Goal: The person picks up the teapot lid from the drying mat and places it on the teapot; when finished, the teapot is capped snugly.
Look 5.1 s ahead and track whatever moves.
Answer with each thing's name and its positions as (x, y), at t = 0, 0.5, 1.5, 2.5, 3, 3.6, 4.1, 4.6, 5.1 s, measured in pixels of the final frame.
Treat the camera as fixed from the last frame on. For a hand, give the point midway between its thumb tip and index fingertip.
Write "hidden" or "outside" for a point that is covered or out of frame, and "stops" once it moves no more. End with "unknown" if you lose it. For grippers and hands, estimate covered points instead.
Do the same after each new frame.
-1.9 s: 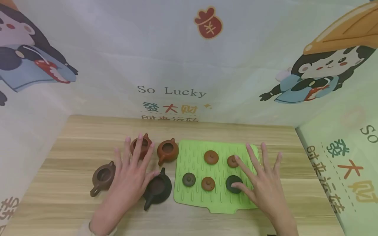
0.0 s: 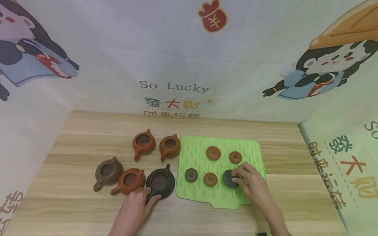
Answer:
black teapot lid: (231, 179) (221, 179) (197, 182) (172, 181) (162, 182) stops
left hand: (154, 191) (154, 191) (154, 191) (155, 192) (155, 192) (155, 192) (155, 191) (155, 191) (121, 181)
right hand: (224, 173) (214, 174) (192, 175) (170, 176) (163, 174) (159, 174) (158, 174) (159, 174) (194, 167)

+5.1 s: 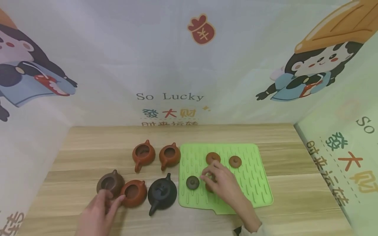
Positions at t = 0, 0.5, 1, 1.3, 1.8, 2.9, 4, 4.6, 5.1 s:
red clay teapot lid: (210, 186) (212, 185) (211, 185) (211, 186) (197, 184) (158, 189) (135, 188) (132, 190) (131, 192)
left hand: (122, 192) (126, 197) (127, 200) stops
right hand: (195, 173) (207, 181) (204, 182) (205, 181) (191, 180) (155, 184) (134, 180) (130, 181) (128, 183)

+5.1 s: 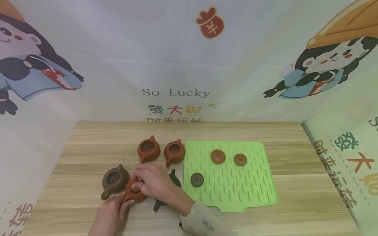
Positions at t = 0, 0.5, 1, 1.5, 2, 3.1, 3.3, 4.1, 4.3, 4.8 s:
dark brown teapot lid: (197, 180) (197, 180) (197, 180) (197, 180) (197, 180) (196, 180) (194, 178) (178, 180) (174, 181) (163, 181)
left hand: (131, 197) (132, 196) (131, 197) (97, 177) (110, 184) stops
right hand: (133, 179) (135, 180) (138, 179) (187, 169) (191, 174) (191, 176) (187, 175) (172, 176) (168, 176) (158, 176)

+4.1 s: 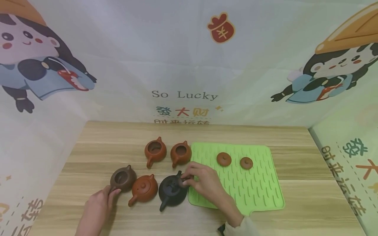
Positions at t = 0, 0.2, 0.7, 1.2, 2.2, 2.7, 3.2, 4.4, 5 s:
dark brown teapot lid: (184, 181) (180, 181) (170, 181) (154, 182) (126, 177) (122, 178) stops
right hand: (178, 177) (175, 176) (164, 176) (151, 177) (126, 171) (121, 171) (118, 173) (120, 171) (128, 168)

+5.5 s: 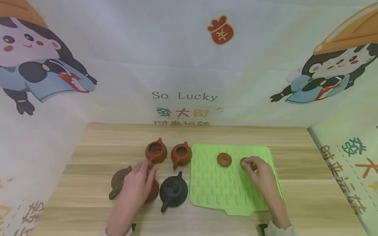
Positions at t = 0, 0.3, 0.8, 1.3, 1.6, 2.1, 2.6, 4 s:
small red clay teapot lid: (246, 163) (246, 163) (246, 163) (246, 163) (244, 163) (237, 160) (219, 158) (182, 152)
left hand: (153, 163) (170, 158) (174, 160) stops
right hand: (232, 160) (238, 160) (237, 160) (237, 160) (236, 160) (227, 157) (212, 155) (176, 148)

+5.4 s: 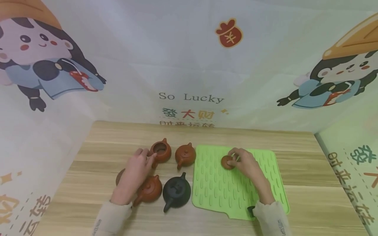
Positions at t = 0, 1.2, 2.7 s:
wide red clay teapot lid: (228, 162) (220, 159) (160, 149)
left hand: (152, 152) (154, 160) (154, 159)
right hand: (220, 157) (213, 156) (157, 145)

